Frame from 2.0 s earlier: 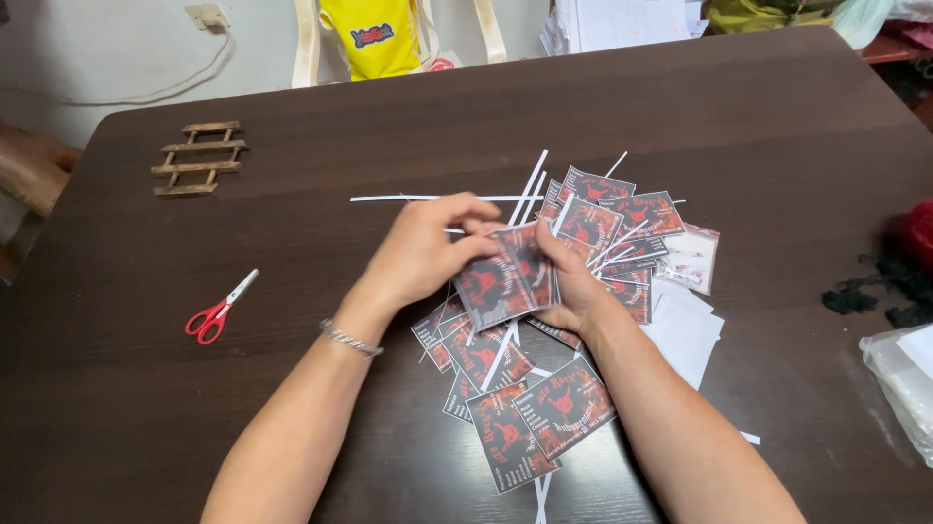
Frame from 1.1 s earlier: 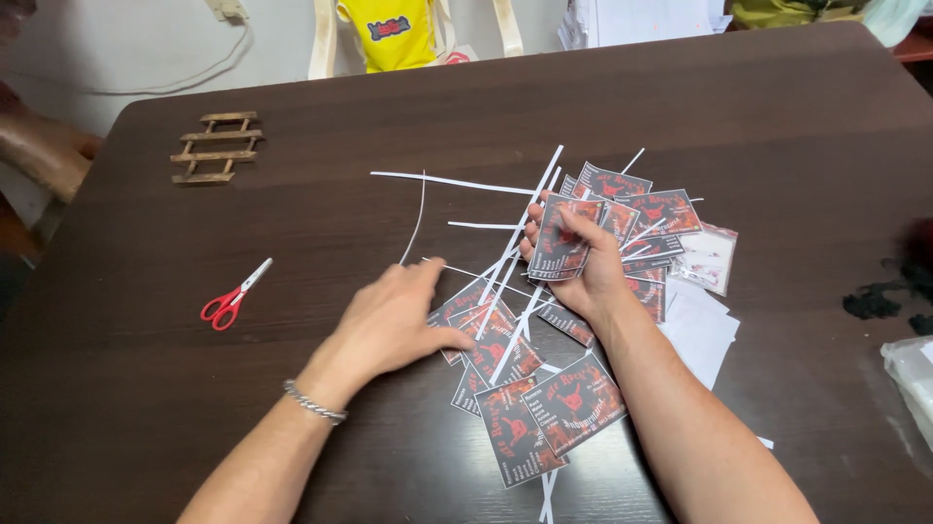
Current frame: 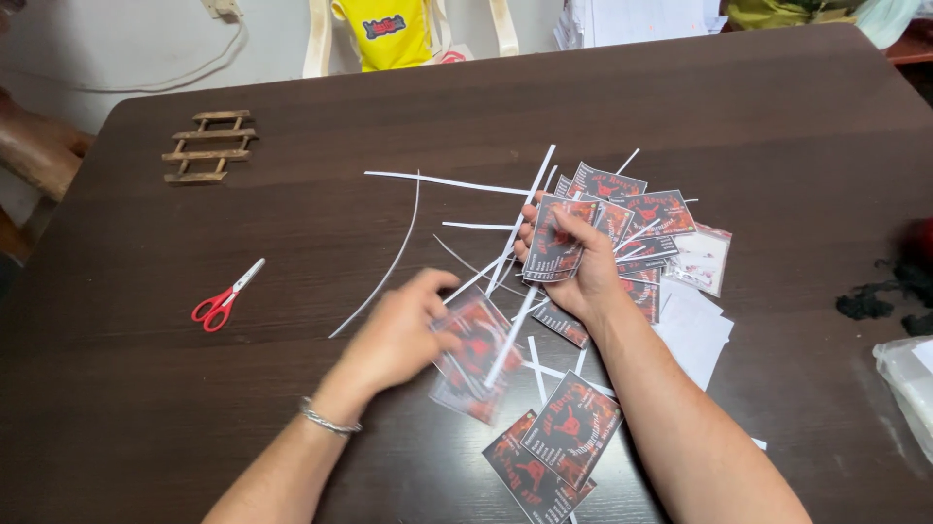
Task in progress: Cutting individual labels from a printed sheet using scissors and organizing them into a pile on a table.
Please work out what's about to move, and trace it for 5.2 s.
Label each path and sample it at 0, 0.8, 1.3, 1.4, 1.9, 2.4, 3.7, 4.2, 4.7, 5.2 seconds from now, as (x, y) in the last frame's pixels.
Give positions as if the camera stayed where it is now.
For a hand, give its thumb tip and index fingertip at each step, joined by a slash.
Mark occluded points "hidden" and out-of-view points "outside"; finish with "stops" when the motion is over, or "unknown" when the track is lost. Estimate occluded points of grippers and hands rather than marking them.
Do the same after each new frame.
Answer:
stack of red and black labels: (558, 240) (521, 232) (522, 245) (531, 250) (530, 248) (526, 242) (539, 265) (541, 256) (554, 234) (554, 239)
bunch of red and black labels: (475, 354) (499, 169) (525, 236) (539, 250) hidden hidden hidden hidden hidden hidden
few overlapping red and black labels: (557, 447) (557, 447) (557, 447) (557, 447) (557, 447) (557, 447) (557, 447) (557, 447) (562, 445) (485, 278)
left hand: (459, 350)/(455, 286) (461, 169)/(451, 165) (503, 212)/(495, 202) (517, 227)/(511, 215) (505, 221)/(500, 201) (469, 184)/(464, 173) (533, 310)/(551, 189) (536, 316)/(543, 184) (561, 478)/(531, 405) (463, 281)/(451, 263)
right hand: (554, 210)/(533, 196) (511, 240)/(521, 220) (509, 228)/(518, 209) (518, 236)/(519, 221) (561, 205)/(519, 216) (505, 255)/(507, 242) (516, 251)/(510, 216) (525, 258)/(509, 247) (542, 227)/(529, 203) (572, 202)/(522, 196)

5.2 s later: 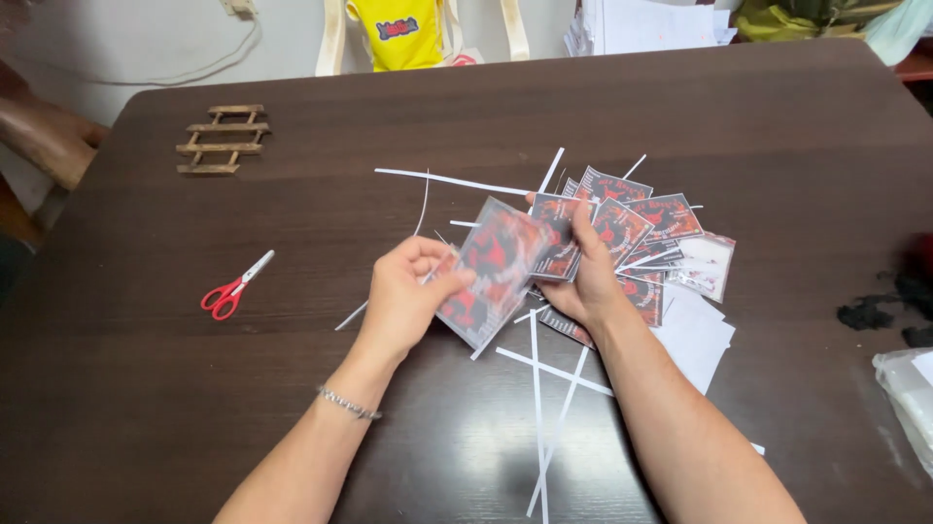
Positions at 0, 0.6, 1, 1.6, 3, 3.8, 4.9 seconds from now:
stack of red and black labels: (560, 239) (539, 254) (550, 255) (540, 295) (564, 221) (565, 223) (560, 257)
small bunch of red and black labels: (614, 208) (614, 208) (614, 208) (598, 220) (571, 198) (571, 209) hidden
left hand: (470, 277)/(458, 258) (488, 261)/(479, 232) (526, 211)/(501, 156) (603, 188)/(569, 173) (565, 275)/(549, 249) (534, 220)/(524, 213) (538, 319)/(595, 179)
right hand: (579, 203)/(530, 196) (538, 225)/(507, 225) (532, 255)/(520, 237) (523, 306)/(516, 319) (564, 209)/(581, 197) (551, 221)/(566, 201) (554, 238)/(530, 219)

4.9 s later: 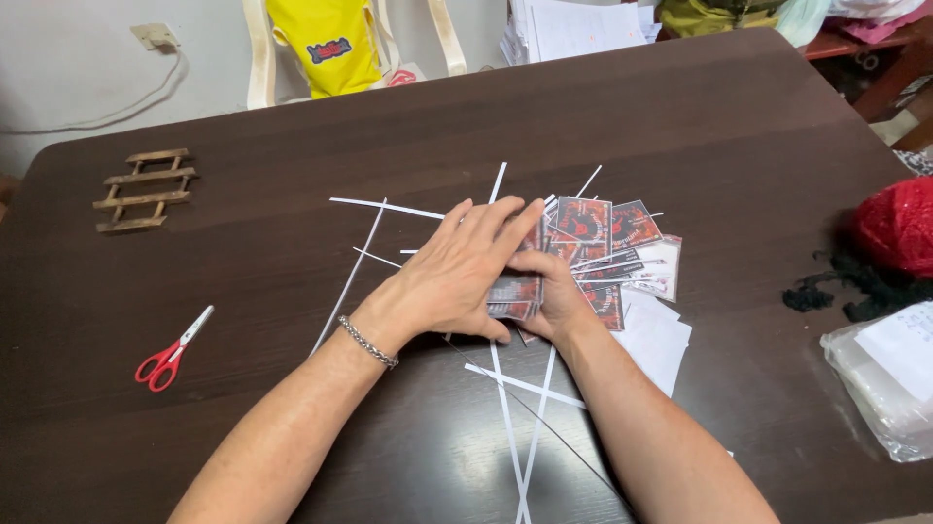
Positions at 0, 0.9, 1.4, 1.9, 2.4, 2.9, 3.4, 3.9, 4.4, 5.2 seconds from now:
stack of red and black labels: (516, 279) (517, 272) (542, 259) (515, 311) (512, 299) (510, 275) (526, 256) (510, 263) (503, 243) (513, 260)
bunch of red and black printed labels: (604, 226) (604, 226) (604, 226) (604, 227) (610, 236) (572, 137) (489, 154) (509, 225) (503, 228) hidden
white paper strip: hidden hidden hidden hidden hidden (594, 181) (523, 179) (574, 387) stops
left hand: (501, 347)/(538, 200) (501, 313)/(543, 199) (486, 162)/(468, 119) (580, 250)/(588, 214) (587, 243)/(639, 218) (555, 147)/(551, 105) (459, 144)/(485, 78) (492, 223)/(527, 171) (501, 178)/(514, 167) (507, 327)/(536, 182)
right hand: (509, 259)/(483, 240) (488, 263)/(476, 239) (528, 247)/(506, 228) (504, 332)/(471, 330) (506, 322)/(474, 324) (496, 270)/(466, 263) (529, 220)/(497, 228) (550, 210)/(487, 215) (503, 257)/(491, 246) (519, 290)/(488, 277)

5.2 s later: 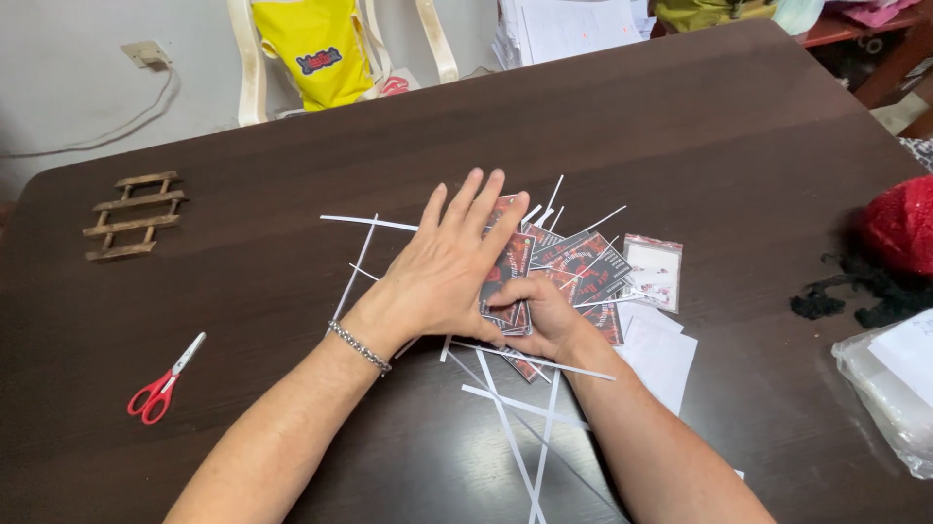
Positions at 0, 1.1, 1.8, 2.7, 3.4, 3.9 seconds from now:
stack of red and black labels: (506, 274) (673, 211) (613, 259) (682, 248) (624, 251) (611, 268)
red and black label: (551, 256) (512, 281) (553, 274) hidden hidden hidden
pair of red and black labels: (522, 361) (522, 361) (522, 361) (560, 329) (478, 309) (486, 358)
left hand: (500, 346)/(522, 197) (502, 290)/(493, 226) (564, 234)/(564, 219) (562, 315)/(559, 251) (472, 275)/(457, 223) (488, 325)/(487, 274)
right hand: (515, 301)/(484, 289) (680, 201)/(643, 156) (629, 235)/(580, 221) (661, 251)/(658, 211) (566, 271)/(579, 269) (553, 272)/(572, 275)

